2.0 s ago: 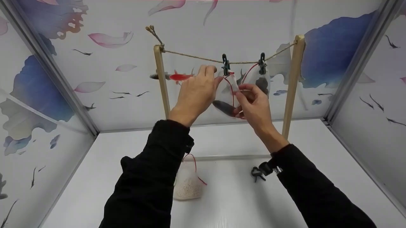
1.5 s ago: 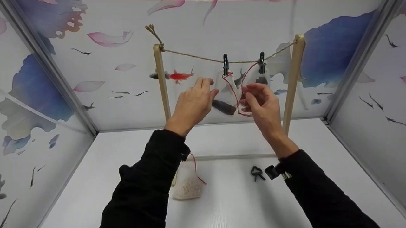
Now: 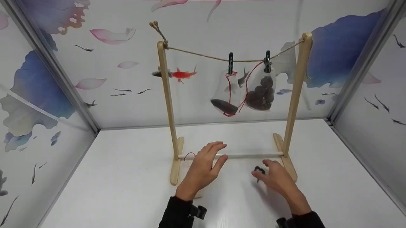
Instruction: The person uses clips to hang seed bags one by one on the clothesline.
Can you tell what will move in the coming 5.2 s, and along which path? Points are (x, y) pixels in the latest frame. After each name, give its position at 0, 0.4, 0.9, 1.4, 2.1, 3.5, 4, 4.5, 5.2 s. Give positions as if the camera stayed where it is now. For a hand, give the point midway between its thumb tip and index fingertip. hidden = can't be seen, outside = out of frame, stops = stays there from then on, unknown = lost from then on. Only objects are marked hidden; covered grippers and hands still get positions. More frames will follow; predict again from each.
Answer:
dark green plastic clip: (259, 172) (259, 172) (259, 172) (257, 172) (242, 172) (233, 177) (228, 169) (233, 171) (236, 170)
left hand: (230, 152) (232, 161) (235, 169) (235, 171) (231, 167) (238, 177) (231, 169) (236, 172) (239, 171)
right hand: (260, 167) (261, 175) (261, 179) (262, 180) (249, 179) (242, 180) (239, 174) (239, 175) (242, 176)

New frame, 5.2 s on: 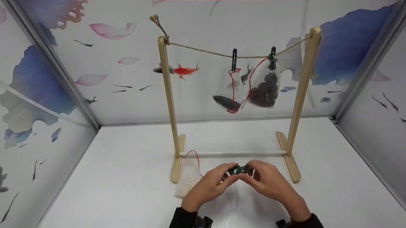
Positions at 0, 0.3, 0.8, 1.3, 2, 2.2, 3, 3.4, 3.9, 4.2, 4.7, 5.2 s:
mesh bag of pale seeds with red drawstring: (187, 179) (187, 179) (187, 179) (187, 179) (187, 179) (187, 179) (187, 179) (194, 181) (194, 182) stops
left hand: (241, 171) (241, 170) (241, 171) (237, 168) (205, 156) (196, 157) (193, 163) (194, 164) (194, 165) (194, 166) (196, 170) (196, 165)

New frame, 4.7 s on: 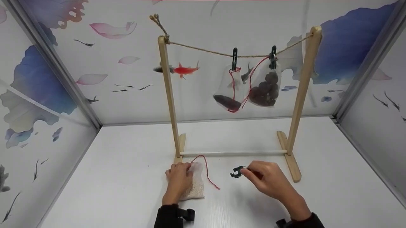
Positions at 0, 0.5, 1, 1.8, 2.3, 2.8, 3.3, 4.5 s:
dark green plastic clip: (238, 172) (237, 172) (237, 172) (238, 113) (220, 58) (212, 47) (204, 59) (205, 58)
mesh bag of pale seeds with red drawstring: (195, 182) (194, 183) (196, 175) (199, 134) (202, 94) (199, 78) (202, 79) (203, 84)
left hand: (196, 169) (197, 165) (197, 158) (196, 118) (197, 76) (195, 59) (197, 57) (194, 64)
right hand: (248, 175) (248, 175) (248, 175) (252, 120) (235, 65) (222, 50) (214, 59) (215, 63)

